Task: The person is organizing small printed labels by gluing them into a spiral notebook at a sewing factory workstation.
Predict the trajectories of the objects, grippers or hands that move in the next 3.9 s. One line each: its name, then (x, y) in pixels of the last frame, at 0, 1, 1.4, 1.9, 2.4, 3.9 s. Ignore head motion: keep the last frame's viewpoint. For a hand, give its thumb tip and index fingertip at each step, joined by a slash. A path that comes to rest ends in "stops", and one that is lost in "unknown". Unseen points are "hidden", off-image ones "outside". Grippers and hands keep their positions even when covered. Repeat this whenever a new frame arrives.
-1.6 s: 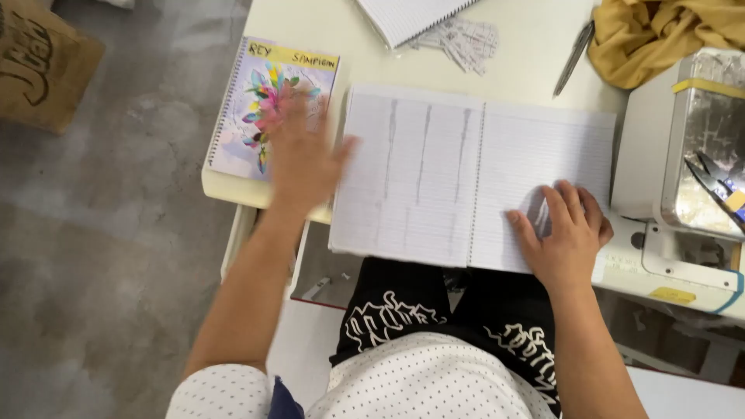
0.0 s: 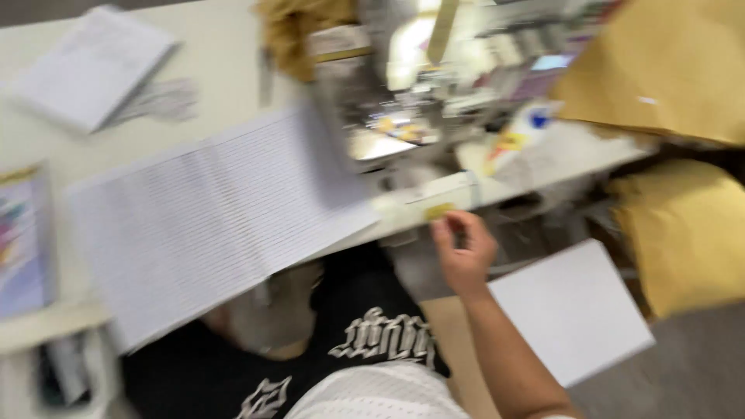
wide printed label strip: hidden hidden (177, 99) (175, 101) (179, 114) (115, 288)
white table drawer: (64, 375) (26, 347) (47, 349) stops
left hand: (16, 399)/outside outside outside/(11, 384) outside (6, 351)/(2, 336) (123, 295)/(126, 295)
right hand: (442, 222)/(449, 217) (185, 117)/(195, 97) (183, 111)/(189, 107) (186, 104)/(190, 90) (196, 100)/(206, 103) (394, 172)/(411, 158)

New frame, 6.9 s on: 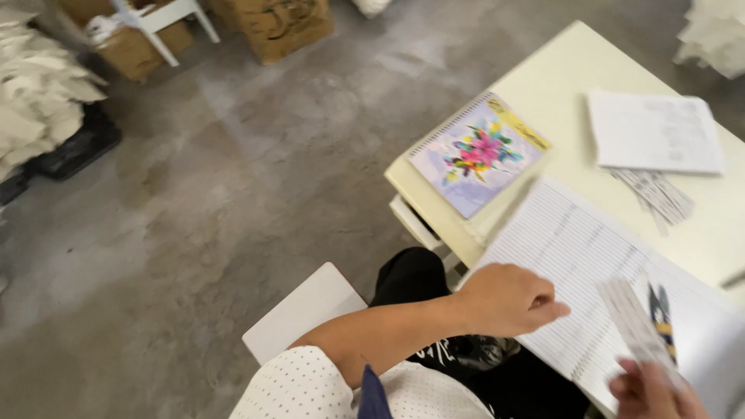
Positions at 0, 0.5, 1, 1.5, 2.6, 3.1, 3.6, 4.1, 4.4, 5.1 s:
wide printed label strip: (634, 326) (564, 301) (504, 257) (491, 255) (590, 266) (663, 265) (666, 277) stops
black and yellow thread snips: (662, 322) (662, 322) (662, 319) (665, 313) (697, 336) (658, 354) stops
left hand: (567, 308)/(533, 311) (555, 312)/(551, 315) (498, 265)/(476, 252) (491, 259)/(471, 254) (585, 288)/(595, 275) (648, 307)/(671, 285) (650, 316)/(675, 297) stops
right hand: (638, 356)/(623, 353) (607, 347)/(623, 345) (650, 320)/(687, 323) (654, 322)/(656, 326) (703, 344)/(695, 331) (673, 352)/(640, 329) (665, 351)/(634, 331) (663, 350)/(636, 329) (660, 350)/(636, 327) (664, 349)/(641, 323)

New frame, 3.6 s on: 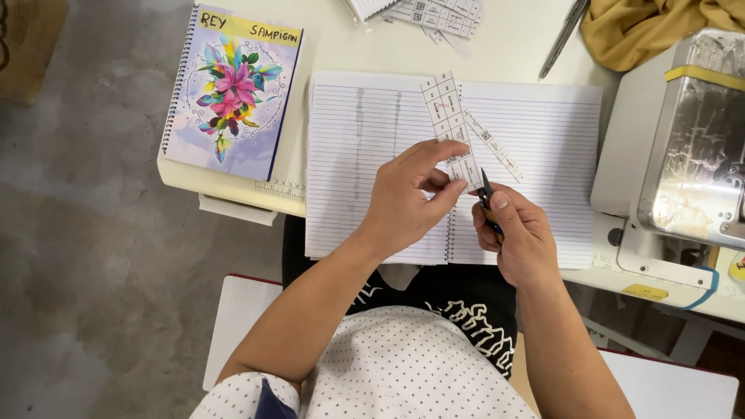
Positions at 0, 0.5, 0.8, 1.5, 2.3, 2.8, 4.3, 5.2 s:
wide printed label strip: (452, 132) (448, 134) (446, 135) (446, 133) (445, 138) (449, 123) (426, 146) (438, 155)
left hand: (460, 179)/(467, 149) (459, 184)/(467, 151) (458, 183)/(465, 149) (458, 184)/(465, 152) (458, 186)/(466, 152) (460, 178)/(465, 143) (442, 201)/(440, 159) (451, 204)/(451, 167)
right hand: (500, 194)/(471, 189) (498, 194)/(471, 186) (496, 195)/(472, 183) (496, 195)/(472, 179) (496, 193)/(473, 180) (492, 177)/(474, 175) (490, 202)/(462, 192) (493, 203)/(470, 202)

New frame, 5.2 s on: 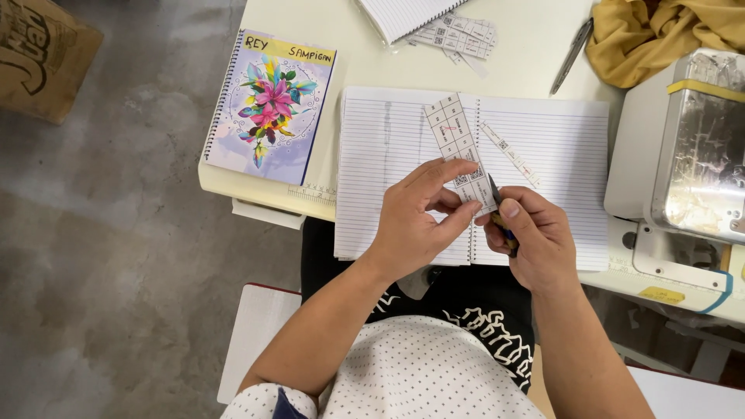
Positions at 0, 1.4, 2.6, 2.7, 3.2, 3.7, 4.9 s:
wide printed label strip: (461, 156) (474, 161) (494, 178) (494, 177) (496, 180) (502, 178) (514, 204)
black and yellow thread snips: (501, 215) (508, 212) (517, 209) (517, 209) (516, 209) (521, 214) (529, 210)
left hand: (473, 202)/(474, 167) (485, 211)/(488, 172) (500, 224)/(508, 187) (500, 224)/(508, 187) (502, 226)/(510, 188) (505, 205)/(505, 167) (507, 219)/(517, 190)
right hand: (510, 203)/(488, 204) (515, 205)/(497, 205) (526, 200)/(507, 203) (526, 199)/(507, 202) (528, 198)/(511, 203) (528, 203)/(511, 206) (540, 202)/(519, 206)

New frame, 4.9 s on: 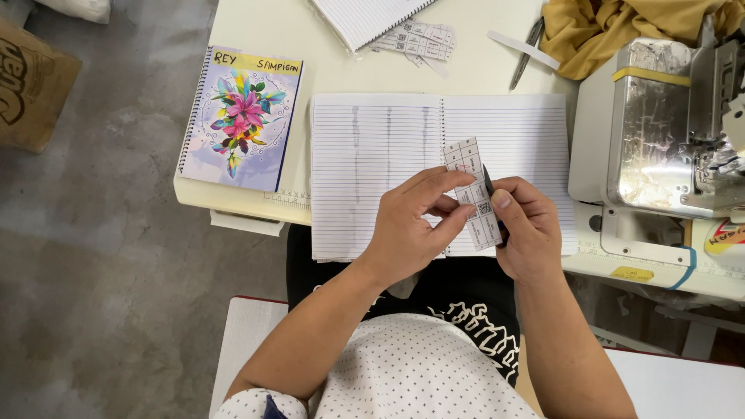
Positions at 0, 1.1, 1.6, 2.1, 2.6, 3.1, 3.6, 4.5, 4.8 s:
wide printed label strip: (473, 193) (477, 197) (487, 209) (491, 211) (492, 214) (421, 215) (383, 212) (413, 221) (439, 218)
black and yellow thread snips: (494, 200) (495, 198) (502, 190) (505, 188) (505, 188) (524, 208) (440, 171) (662, 261) (666, 242)
left hand: (468, 208)/(473, 180) (472, 211)/(479, 181) (482, 221)/(488, 192) (487, 225)/(494, 194) (486, 229)/(496, 199) (417, 226)/(419, 201) (385, 228)/(383, 205) (412, 230)/(411, 203) (435, 227)/(434, 204)
right hand: (502, 191)/(484, 197) (503, 190)/(489, 199) (512, 184)/(498, 190) (513, 183)/(500, 190) (515, 185)/(503, 194) (527, 206)/(521, 219) (414, 179)/(437, 157) (654, 229)/(649, 239) (658, 232)/(667, 229)

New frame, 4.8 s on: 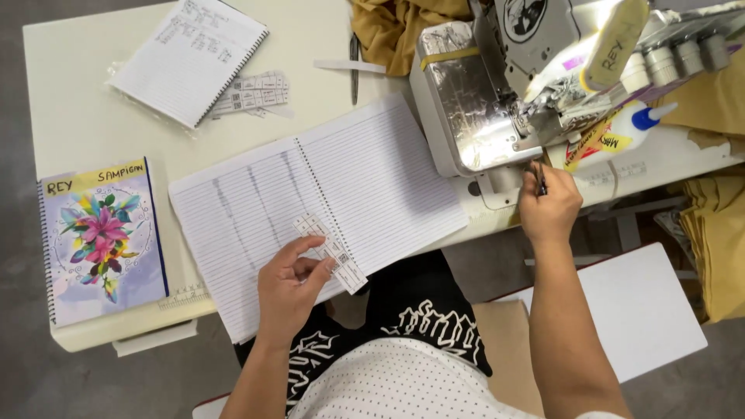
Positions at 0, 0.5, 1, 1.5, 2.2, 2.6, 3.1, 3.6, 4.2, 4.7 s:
wide printed label strip: (332, 253) (369, 197) (370, 192) (393, 222) (404, 242) (393, 242) (368, 214) (234, 244) (198, 291) (202, 294)
black and yellow thread snips: (539, 180) (557, 192) (583, 198) (473, 189) (466, 194) (450, 200) (437, 188) (382, 107) (352, 64) (297, 100)
dark pen: (354, 68) (354, 68) (354, 68) (354, 68) (354, 68) (354, 68) (354, 68) (354, 68) (336, 60) (283, 133)
left hand: (331, 263)/(322, 241) (362, 208)/(364, 186) (347, 199)/(367, 185) (400, 239)/(400, 233) (476, 280)/(475, 239) (586, 258)/(580, 231) (393, 375)/(408, 346) (253, 228)/(276, 258) (215, 281)/(233, 300) (221, 286)/(236, 311)
right hand: (530, 175)/(535, 170) (536, 184)/(542, 203) (557, 192)/(569, 198) (441, 208)/(443, 174) (439, 212)/(439, 204) (425, 218)/(427, 213) (407, 202)/(416, 201) (356, 111)/(369, 115) (355, 82)/(361, 75) (298, 121)/(285, 81)

